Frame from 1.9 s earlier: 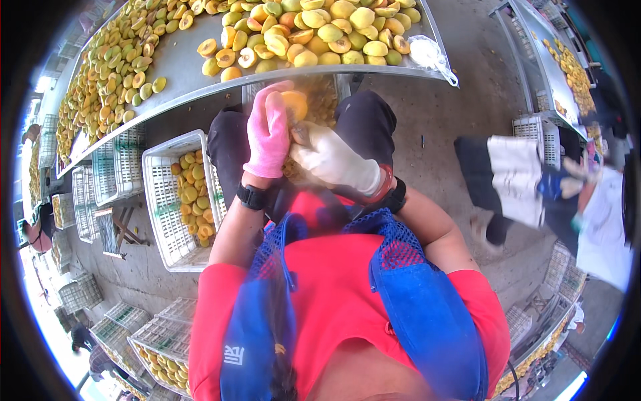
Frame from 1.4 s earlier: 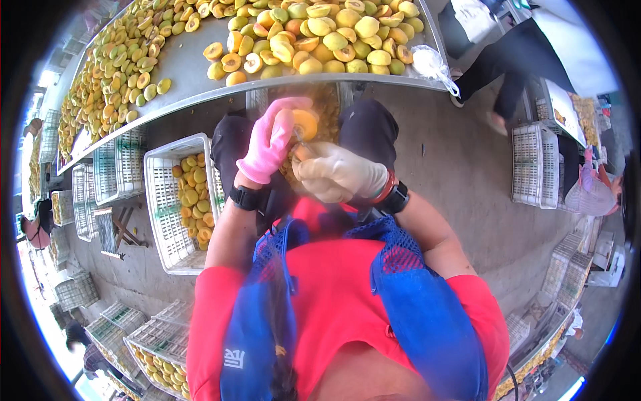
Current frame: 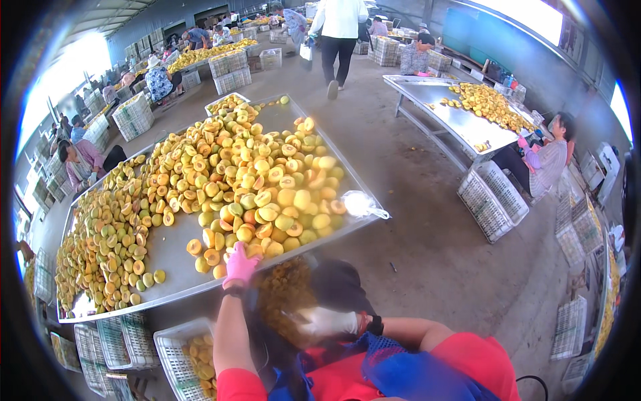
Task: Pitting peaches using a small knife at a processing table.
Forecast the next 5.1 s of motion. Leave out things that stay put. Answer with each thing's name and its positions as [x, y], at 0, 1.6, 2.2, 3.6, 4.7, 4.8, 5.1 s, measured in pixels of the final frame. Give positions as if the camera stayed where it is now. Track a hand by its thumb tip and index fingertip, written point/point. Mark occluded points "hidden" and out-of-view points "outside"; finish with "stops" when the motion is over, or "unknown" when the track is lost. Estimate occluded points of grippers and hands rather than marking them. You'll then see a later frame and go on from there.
small metal pitting knife: [292, 317] [282, 304] [286, 306] [279, 300] stops
yellow peach half: [240, 252] [267, 295] [276, 295] [263, 295] stops
left hand: [256, 259]/[247, 245] [243, 292]/[255, 275] [259, 291]/[266, 279] [229, 287]/[260, 276] [239, 276]/[269, 279] stops
right hand: [301, 330]/[300, 327] [286, 309]/[288, 304] [290, 315]/[296, 308] [274, 312]/[272, 306] stops

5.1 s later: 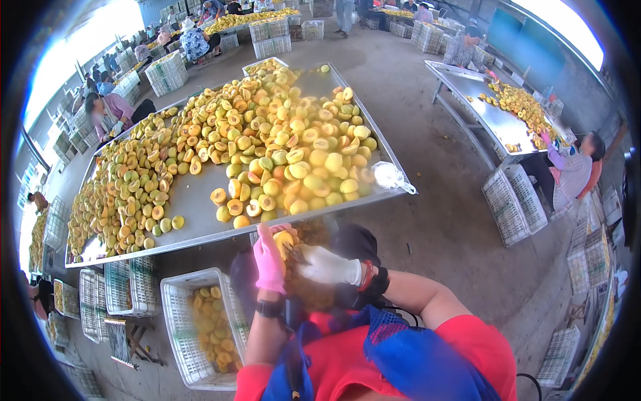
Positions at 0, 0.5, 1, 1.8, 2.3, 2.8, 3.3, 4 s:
small metal pitting knife: [294, 253] [291, 255] [293, 259] [292, 254] [291, 257] [303, 231] [295, 247] [295, 253]
yellow peach half: [283, 243] [281, 245] [283, 245] [280, 245] [278, 245] [283, 235] [269, 238] [279, 241]
left hand: [260, 224]/[288, 229] [254, 229]/[282, 229] [268, 236]/[279, 230] [250, 235]/[278, 227] [250, 235]/[279, 232] [267, 236]/[276, 221] [270, 238]/[263, 222] [264, 239]/[271, 224]
right hand: [294, 265]/[293, 260] [290, 269]/[288, 254] [291, 268]/[291, 255] [293, 263]/[294, 254] [290, 264]/[292, 261] [297, 240]/[301, 235] [293, 264]/[296, 260] [291, 264]/[291, 264]

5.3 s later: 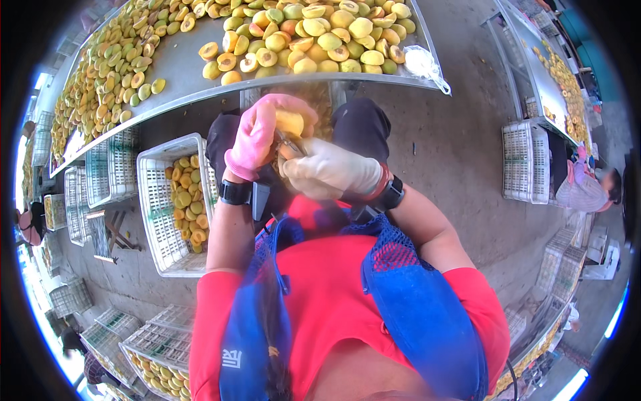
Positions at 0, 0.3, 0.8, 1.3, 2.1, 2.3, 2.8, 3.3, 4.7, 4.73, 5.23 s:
small metal pitting knife: [290, 144] [280, 148] [275, 146] [294, 142] [318, 102] [324, 84] [308, 102] [304, 119] [295, 144] [295, 144] [291, 151]
yellow peach half: [287, 123] [253, 110] hidden hidden hidden hidden hidden hidden hidden hidden hidden
yellow peach half with pale pit: [248, 63] [248, 63] [248, 63] [248, 63] [273, 74] [293, 91] [285, 108] [277, 110] [287, 119] [287, 119] [286, 127]
left hand: [263, 105]/[300, 105] [217, 91]/[260, 86] [144, 179]/[133, 189] [246, 64]/[232, 59] [277, 81]/[266, 60] [289, 92]/[291, 75] [255, 86]/[292, 88] [238, 84]/[284, 86] [241, 88]/[295, 102] [242, 89]/[295, 103] [244, 96]/[297, 116]
right hand: [284, 172]/[289, 165] [278, 165]/[273, 158] [276, 160]/[283, 154] [294, 157]/[298, 150] [306, 115]/[314, 107] [306, 101]/[315, 83] [299, 108]/[306, 93] [301, 131]/[306, 119] [291, 163]/[292, 162] [293, 163]/[293, 163] [288, 171]/[292, 173]

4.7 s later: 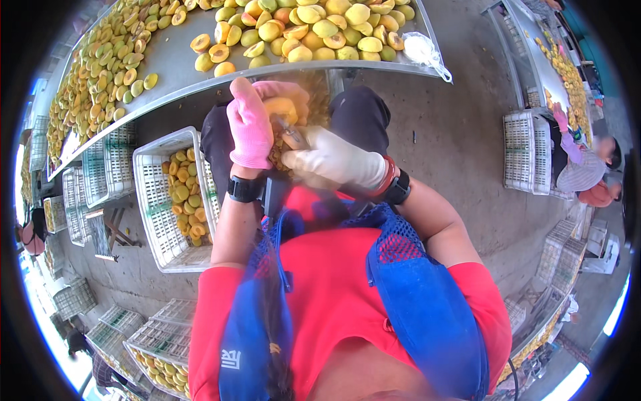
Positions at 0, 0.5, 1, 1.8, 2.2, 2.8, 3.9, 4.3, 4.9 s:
small metal pitting knife: [289, 135] [286, 144] [283, 151] [289, 132] [291, 126] [298, 132] [282, 112] [290, 113] [287, 121]
yellow peach half with pale pit: [280, 110] [280, 119] [282, 124] [149, 158] hidden hidden hidden hidden hidden
yellow peach half: [218, 53] [218, 53] [218, 53] [218, 53] [218, 53] [221, 54] [250, 95] [265, 94] [273, 99]
left hand: [231, 81]/[289, 93] [234, 89]/[291, 107] [236, 88]/[294, 111] [133, 147]/[144, 152] [191, 72]/[179, 72] [232, 61]/[216, 54] [244, 75]/[252, 71] [245, 80]/[270, 68] [247, 91]/[277, 79]
right hand: [288, 156]/[289, 156] [284, 164]/[288, 166] [283, 173]/[291, 175] [291, 149]/[295, 146] [293, 139]/[298, 132] [297, 142]/[302, 137] [285, 144]/[282, 137] [284, 134]/[287, 132] [281, 141]/[288, 131]

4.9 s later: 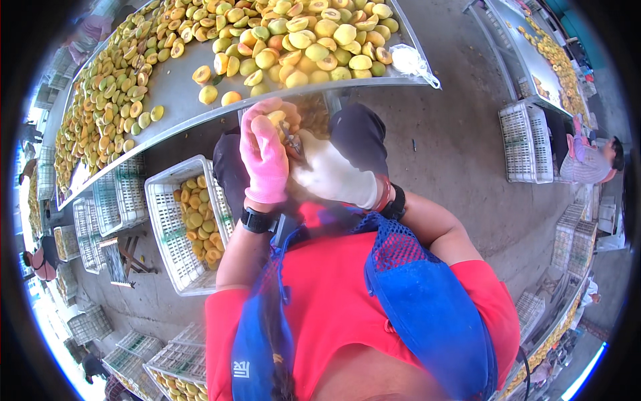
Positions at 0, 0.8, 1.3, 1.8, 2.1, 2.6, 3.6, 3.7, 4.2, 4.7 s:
small metal pitting knife: [291, 141] [291, 147] [293, 157] [289, 153] [297, 149] [294, 149] [315, 137] [322, 127] [327, 127] [327, 135]
yellow peach half: [277, 123] [284, 127] [236, 127] hidden hidden hidden hidden hidden hidden hidden
yellow peach half: [202, 74] [202, 74] [202, 74] [202, 74] [202, 74] [219, 66] [257, 63] [266, 80] [306, 146] [292, 151]
left hand: [254, 118]/[278, 105] [260, 119]/[288, 110] [210, 115]/[236, 109] [195, 101]/[180, 96] [223, 69]/[207, 62] [234, 69]/[219, 67] [269, 69]/[264, 60] [281, 87]/[278, 74] [314, 143]/[306, 118] [302, 152]/[295, 138]
right hand: [288, 160]/[293, 151] [289, 164]/[288, 163] [292, 182]/[292, 179] [291, 174]/[293, 172] [294, 165]/[294, 164] [291, 162]/[293, 162] [308, 150]/[305, 149] [311, 133]/[311, 133] [325, 130]/[314, 129] [314, 143]/[317, 135]

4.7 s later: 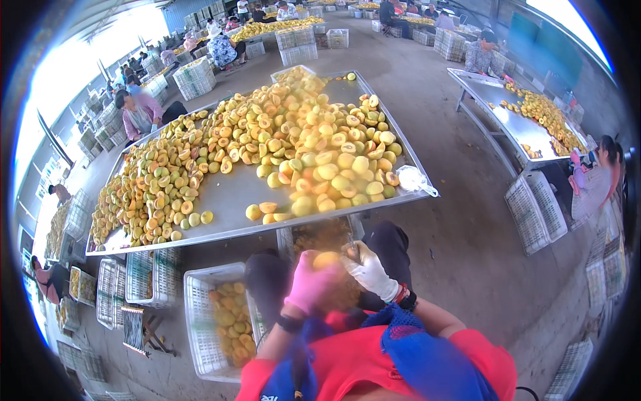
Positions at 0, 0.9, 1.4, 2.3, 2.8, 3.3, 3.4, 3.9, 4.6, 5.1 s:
small metal pitting knife: [353, 252] [324, 228] [342, 252] [350, 249] [347, 253] [347, 255] [348, 255] [349, 255] stops
yellow peach half: [327, 263] [295, 239] [321, 267] [336, 261] [336, 262] [334, 263] [334, 263] [335, 262] stops
left hand: [334, 265]/[328, 254] [299, 236]/[294, 227] [320, 258]/[324, 250] [341, 269]/[333, 254] [350, 278]/[332, 255] [336, 270]/[328, 253] [336, 269]/[329, 254] [327, 258]/[335, 253] [331, 261]/[337, 256] [335, 263]/[337, 257]
right hand: [343, 258]/[345, 252] [320, 231]/[323, 224] [339, 256]/[342, 249] [345, 261]/[347, 250] [343, 264]/[346, 254] [345, 266]/[346, 255] [345, 265]/[346, 255] [345, 265]/[347, 255] [348, 269]/[347, 260] [348, 269]/[347, 261]

